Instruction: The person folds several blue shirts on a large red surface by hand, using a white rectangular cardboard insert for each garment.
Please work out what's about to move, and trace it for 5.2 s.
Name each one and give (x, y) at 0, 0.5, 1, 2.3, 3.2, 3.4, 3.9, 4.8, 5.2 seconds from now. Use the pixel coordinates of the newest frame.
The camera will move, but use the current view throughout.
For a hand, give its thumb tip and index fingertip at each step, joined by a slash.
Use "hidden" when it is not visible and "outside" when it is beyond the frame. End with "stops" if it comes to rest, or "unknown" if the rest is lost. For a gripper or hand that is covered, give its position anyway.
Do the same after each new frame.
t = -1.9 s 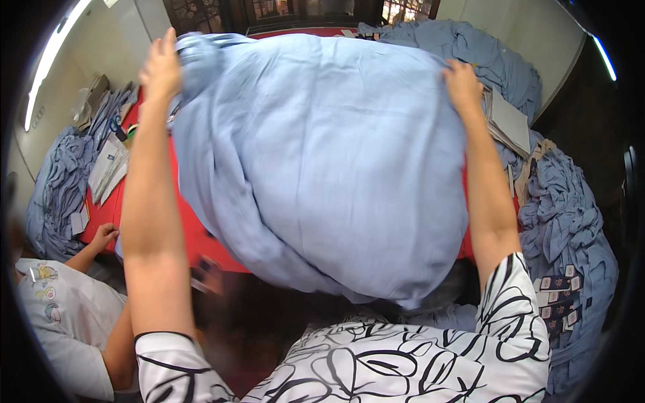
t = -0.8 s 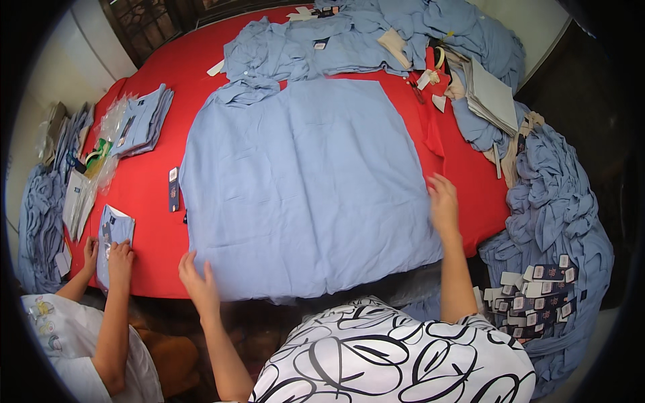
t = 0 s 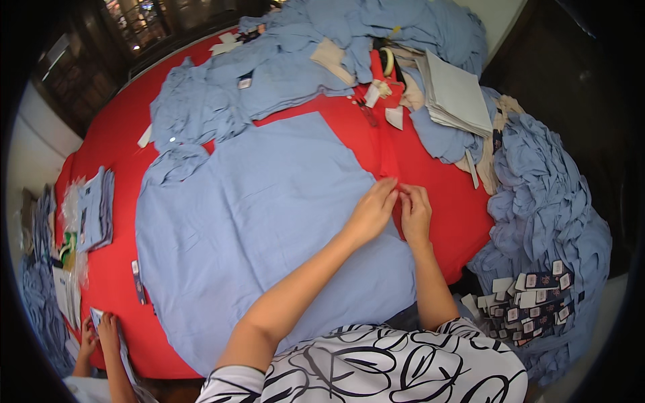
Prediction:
light blue shirt with hang tag: (267, 237) (267, 237) (267, 237) (267, 237) (267, 237) (267, 237) (276, 258) (276, 239) (281, 257)
white rectangular cardboard insert: (457, 91) (457, 91) (457, 91) (457, 91) (140, 212) (171, 278) (174, 299) (165, 309) (166, 307)
left hand: (389, 195)/(389, 184) (407, 152)/(412, 166) (387, 128)/(385, 129) (347, 119)/(352, 119) (148, 290)/(138, 287) (165, 327)/(158, 326) (168, 336)/(166, 336) (200, 294)/(171, 292) (203, 297)/(176, 294)
right hand: (407, 195)/(407, 187) (418, 200)/(421, 204) (402, 215)/(403, 214) (405, 122)/(403, 114) (209, 174)/(198, 170) (186, 224)/(182, 221) (188, 235)/(184, 235) (180, 224)/(171, 218) (157, 244)/(149, 234)

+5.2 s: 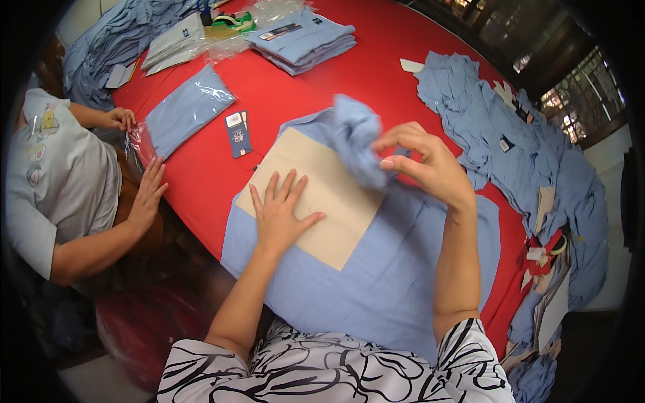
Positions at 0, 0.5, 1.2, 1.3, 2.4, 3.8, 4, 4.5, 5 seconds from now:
light blue shirt with hang tag: (368, 252) (354, 257) (358, 253) (358, 251) (363, 252) (363, 260) (368, 258) (371, 260) (372, 267)
white rectangular cardboard insert: (314, 196) (258, 185) (275, 154) stops
left hand: (320, 215)/(302, 181) (305, 210)/(281, 175) (297, 192)/(296, 157) (296, 188)/(294, 153) (283, 185)/(294, 163) (283, 204)/(283, 190) (281, 204)/(290, 182) stops
right hand: (382, 154)/(378, 134) (351, 215)/(343, 196) (488, 308)/(494, 297) (482, 282)/(491, 270) (475, 276)/(488, 267) (480, 296)/(492, 288) (478, 272)/(492, 265) (472, 315)/(477, 310) (478, 326)/(480, 329)

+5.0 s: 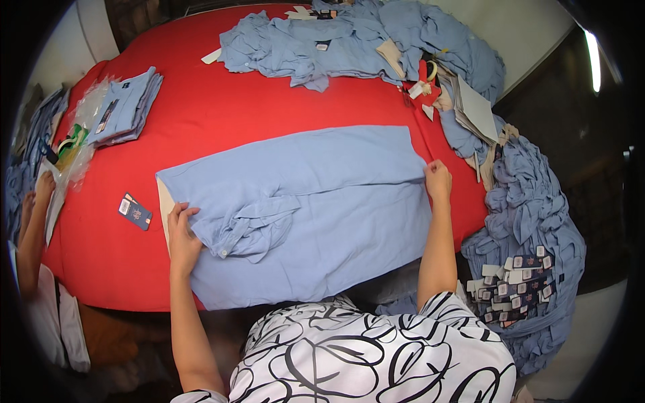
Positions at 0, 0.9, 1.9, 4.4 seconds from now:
light blue shirt with hang tag: (307, 212) (294, 210) (288, 214) (288, 214)
right hand: (425, 169)/(430, 170) (396, 151)/(404, 141) outside (446, 365)/(430, 349)

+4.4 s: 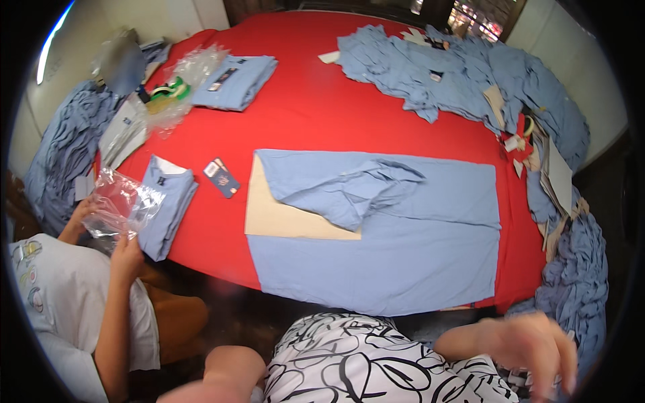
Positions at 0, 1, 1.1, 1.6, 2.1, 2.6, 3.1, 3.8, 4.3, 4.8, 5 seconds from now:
light blue shirt with hang tag: (375, 222) (371, 214) (376, 219) (382, 195) (392, 199) (377, 193) (372, 185) (414, 219) (404, 219) (426, 218) (427, 220)
left hand: outside (311, 200)/(296, 185) (311, 194)/(296, 186) (292, 191)/(291, 179) (282, 174)/(279, 167) (276, 175)/(274, 168) (293, 174)/(288, 169) (335, 212)/(326, 204) (341, 220)/(332, 210) (331, 220)/(329, 215) (326, 221)/(328, 212)
right hand: (486, 392)/(484, 373) (347, 291)/(343, 280) (341, 270)/(340, 266) (433, 251)/(440, 235) (491, 255)/(490, 252) (494, 180)/(498, 179) (482, 191)/(490, 179) (517, 195)/(526, 191) (362, 108)/(342, 99) (476, 212)/(472, 205) (476, 234)/(473, 230)

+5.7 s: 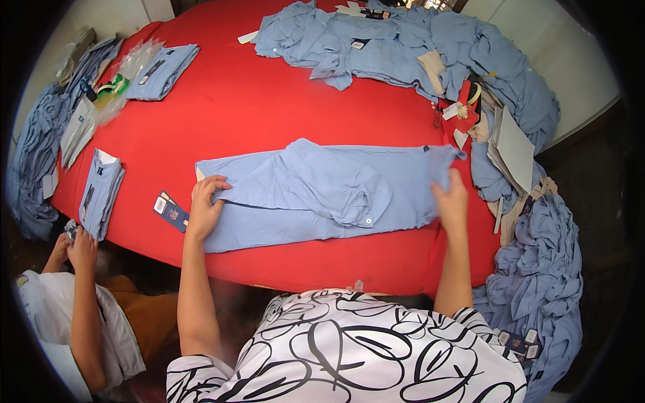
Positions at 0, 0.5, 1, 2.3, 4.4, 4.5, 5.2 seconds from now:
light blue shirt with hang tag: (328, 196) (308, 195) (280, 199) (285, 201) (288, 207) stops
white rectangular cardboard insert: (200, 174) (200, 174) (200, 174) hidden (289, 149) stops
left hand: (221, 202)/(227, 188) (224, 198)/(223, 181) (241, 193)/(230, 186) (229, 206)/(216, 201) (250, 148)/(239, 145) (246, 156)/(233, 154) (243, 223)/(235, 218)
right hand: (429, 186)/(440, 176) (404, 198)/(416, 191) (252, 232)/(247, 213) (338, 164)/(339, 157) (329, 160)/(320, 151) (329, 159)/(320, 151) (324, 146)/(323, 148)

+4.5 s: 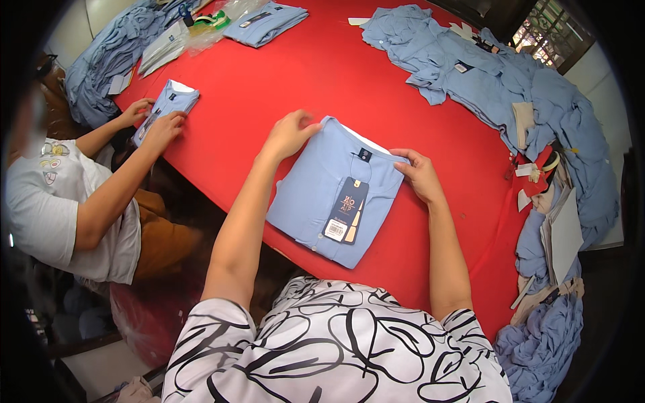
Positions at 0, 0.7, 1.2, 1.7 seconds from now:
light blue shirt with hang tag: (338, 191) (341, 191) (339, 192) (316, 111)
white rectangular cardboard insert: (363, 140) (362, 139) (365, 143) (341, 68)
left hand: (319, 129)/(308, 122) (290, 188)/(285, 181) (303, 173)/(294, 167) (301, 69)/(316, 57)
right hand: (395, 165)/(390, 153) (395, 150)/(393, 152) (395, 167)/(392, 158) (368, 93)/(368, 86)

